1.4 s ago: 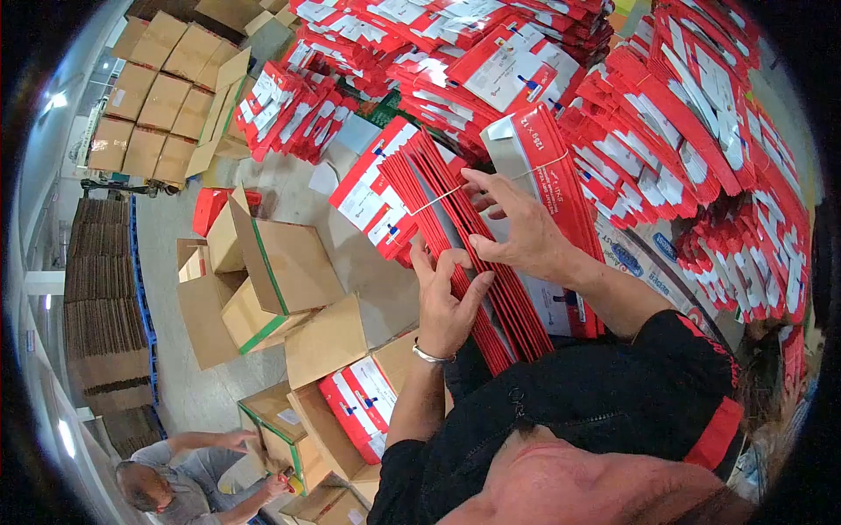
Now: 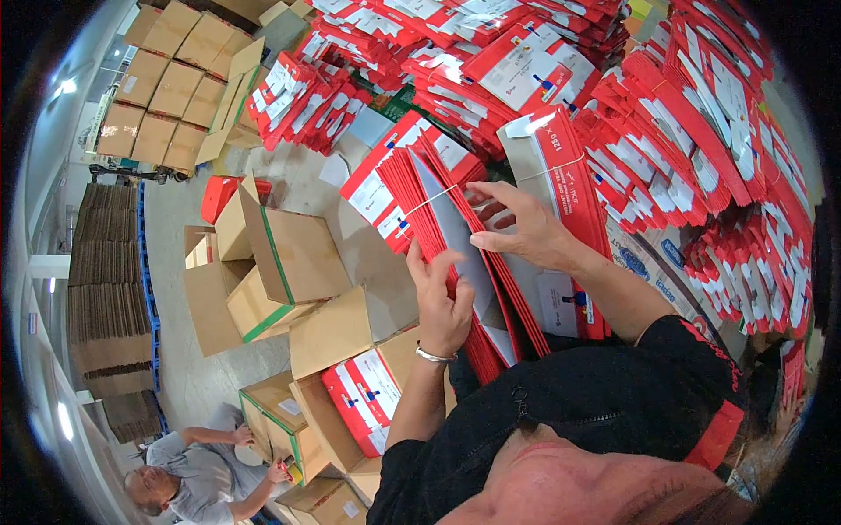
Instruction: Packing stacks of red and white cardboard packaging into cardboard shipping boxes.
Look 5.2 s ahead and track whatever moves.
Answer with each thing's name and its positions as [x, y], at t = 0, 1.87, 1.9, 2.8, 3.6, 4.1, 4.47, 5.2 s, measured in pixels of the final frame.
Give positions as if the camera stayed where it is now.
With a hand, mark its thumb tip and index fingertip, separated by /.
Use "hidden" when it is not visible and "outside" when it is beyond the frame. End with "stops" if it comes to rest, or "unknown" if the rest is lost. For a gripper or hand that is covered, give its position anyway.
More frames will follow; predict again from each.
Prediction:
banded bundle of red and white flat cartons: [460, 256] [393, 256] stops
banded bundle of red and white flat cartons: [562, 217] [512, 244] [511, 245] [490, 265] [489, 261] [490, 261] [488, 260] [483, 259]
left hand: [473, 277]/[457, 270] [513, 265]/[484, 228] [509, 258]/[478, 221] [474, 264]/[453, 256] [489, 265]/[462, 254] [455, 268]/[450, 247] [494, 267]/[467, 261] [491, 270]/[465, 268]
right hand: [474, 240]/[471, 186] [484, 228]/[494, 155] [475, 234]/[484, 156] [465, 240]/[473, 168] [481, 232]/[481, 165] stops

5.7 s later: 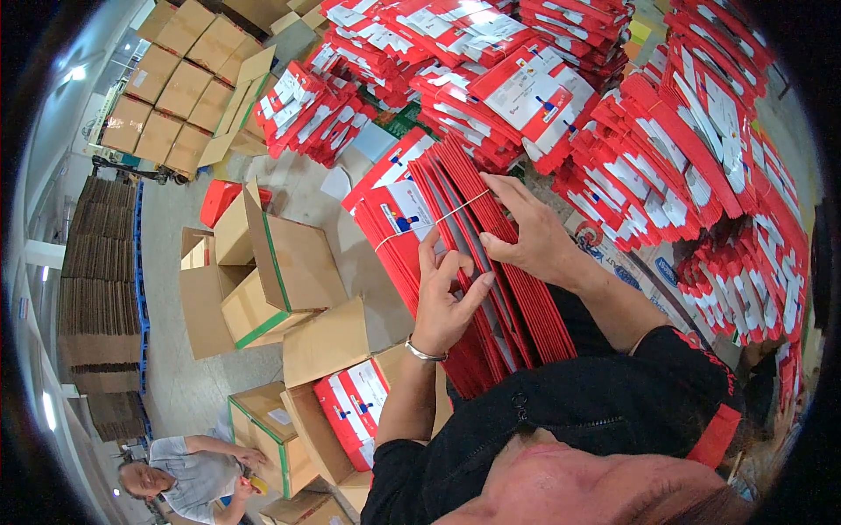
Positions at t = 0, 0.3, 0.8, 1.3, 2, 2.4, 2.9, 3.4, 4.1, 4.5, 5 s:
left hand: [488, 279]/[467, 275] [470, 284]/[464, 269] [512, 352]/[502, 299] [474, 296]/[468, 277] [475, 294]/[465, 286] [502, 289]/[476, 279] [488, 288]/[475, 281] [484, 289]/[470, 268] [498, 295]/[479, 280] [481, 299]/[472, 272] [502, 299]/[480, 284]

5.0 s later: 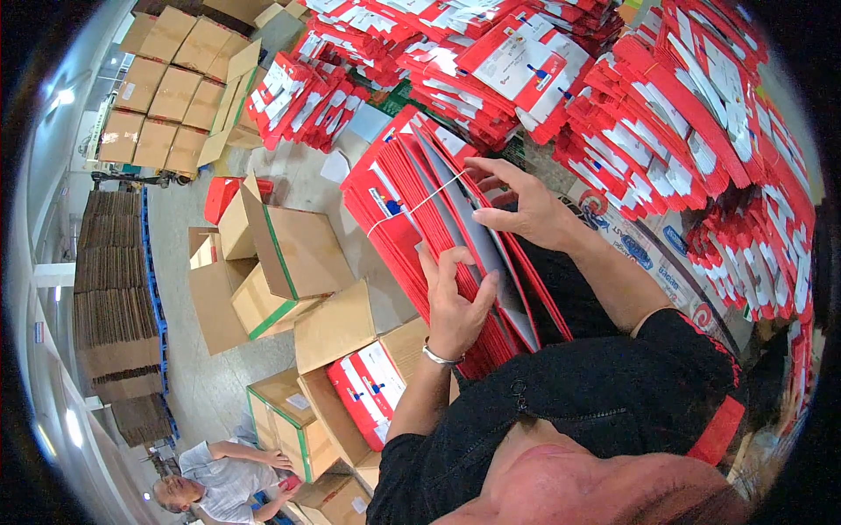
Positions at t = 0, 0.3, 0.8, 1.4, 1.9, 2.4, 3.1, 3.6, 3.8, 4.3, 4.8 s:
banded bundle of red and white flat cartons: [390, 239] [390, 239] [390, 239] [390, 239] [390, 239] [390, 239] [390, 239] [424, 270] [440, 266] [489, 320] [452, 329]
banded bundle of red and white flat cartons: [464, 244] [456, 242] [454, 245] [452, 240] [448, 233] [454, 224] [468, 227] [492, 236] [495, 232] [411, 259] [365, 284]
left hand: [496, 277]/[471, 263] [511, 275]/[478, 259] [512, 281]/[474, 266] [496, 280]/[483, 247] [497, 280]/[488, 243] [494, 276]/[488, 221] [507, 268]/[447, 214] [455, 271]/[385, 262] [427, 274]/[402, 263] [388, 318]/[394, 304] [372, 332]/[350, 319]
right hand: [477, 218]/[472, 162] [468, 225]/[464, 162] [462, 229]/[458, 165] [467, 217]/[457, 160] [439, 161]/[415, 113] [456, 147]/[409, 92] [479, 174]/[397, 179] [478, 247]/[474, 247] [477, 207]/[453, 190] [474, 194]/[479, 189] [447, 221]/[430, 181]

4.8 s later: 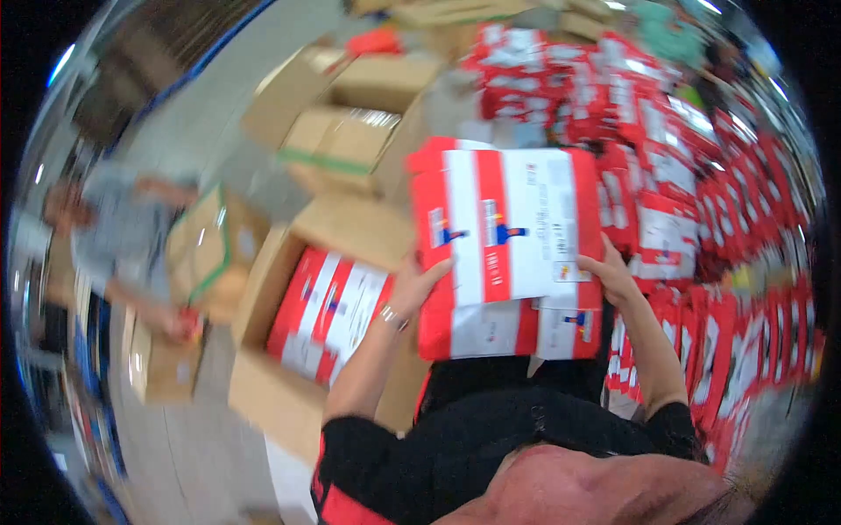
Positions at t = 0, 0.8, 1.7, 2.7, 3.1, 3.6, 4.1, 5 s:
banded bundle of red and white flat cartons: [499, 325] [524, 330] hidden hidden hidden hidden hidden hidden
banded bundle of red and white flat cartons: [506, 230] [505, 228] [338, 304] [335, 290] stops
banded bundle of red and white flat cartons: [699, 163] [699, 163] [699, 163] [699, 163] [694, 147] stops
left hand: [452, 262]/[434, 234] [408, 233]/[428, 234] [319, 332]/[325, 330] [506, 177]/[508, 164] [635, 158]/[628, 153] [650, 155]/[633, 150] [651, 147]/[635, 140] [665, 110]/[644, 90]
right hand: [577, 261]/[584, 228] [577, 246]/[588, 233] [607, 235]/[608, 217] [642, 244]/[643, 244] [674, 182]/[675, 190] [668, 184]/[677, 203] [660, 182]/[677, 202] [656, 180]/[676, 196]

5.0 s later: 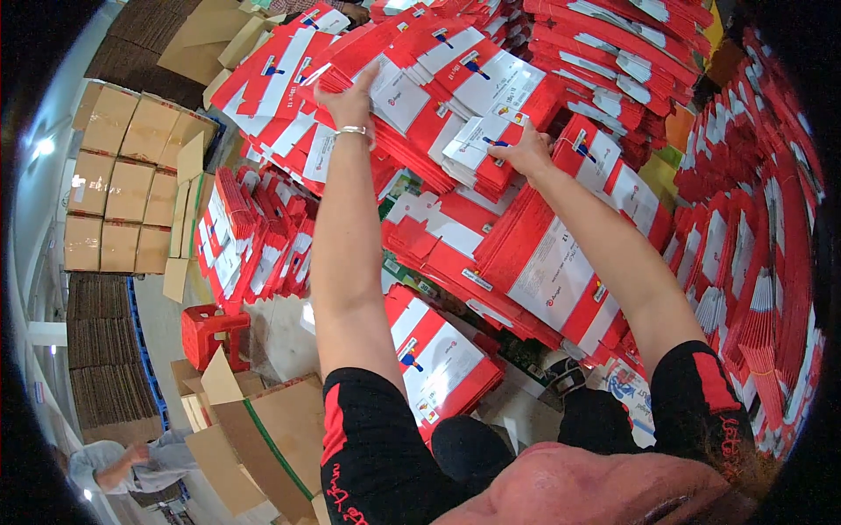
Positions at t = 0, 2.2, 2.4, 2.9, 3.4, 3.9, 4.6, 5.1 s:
banded bundle of red and white flat cartons: [444, 92] outside outside outside outside outside outside outside
banded bundle of red and white flat cartons: [420, 142] outside outside outside outside outside outside outside
left hand: [364, 67]/[320, 83] outside/[448, 505] outside/[438, 509] [422, 517]/[412, 497] [438, 522]/[414, 498] [437, 510]/[414, 484] [434, 519]/[453, 487] outside/[434, 512]
right hand: [480, 153]/[524, 117] outside/[546, 497] outside/[578, 490] [603, 508]/[625, 457] [589, 485]/[599, 429] outside outside [607, 510]/[618, 476]

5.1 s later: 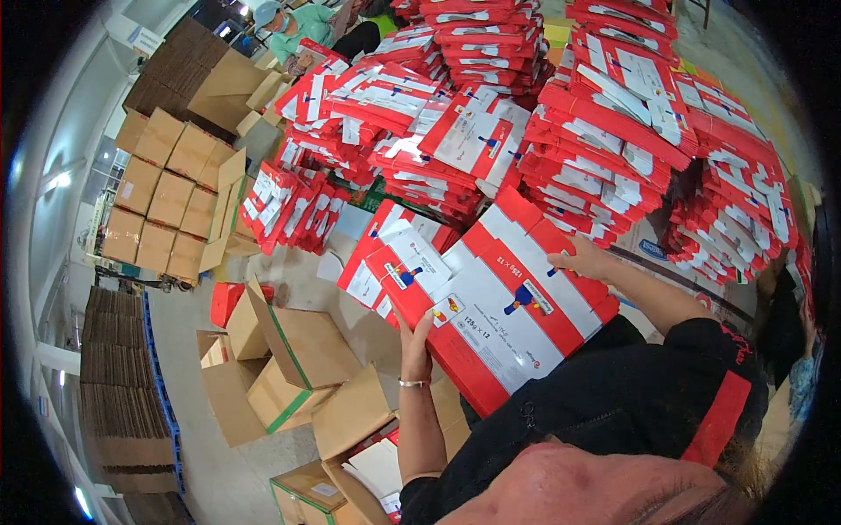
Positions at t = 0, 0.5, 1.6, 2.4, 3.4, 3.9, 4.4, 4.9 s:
banded bundle of red and white flat cartons: [506, 299] [437, 335] [485, 292] [493, 263] [447, 270] stops
banded bundle of red and white flat cartons: [480, 348] [404, 317] [438, 311] [485, 282] [480, 282] stops
left hand: [427, 315]/[405, 295] [411, 390]/[380, 362] [452, 299]/[412, 285] [451, 269]/[444, 260] [457, 278]/[431, 256] [457, 280]/[438, 283] [455, 283]/[443, 281] [456, 282]/[440, 287]
right hand: [547, 259]/[551, 247] [530, 259]/[519, 241] [442, 271]/[421, 266] [491, 223]/[475, 232] [479, 279]/[468, 212] [468, 290]/[459, 226] [478, 282]/[464, 222] [471, 287]/[462, 227]

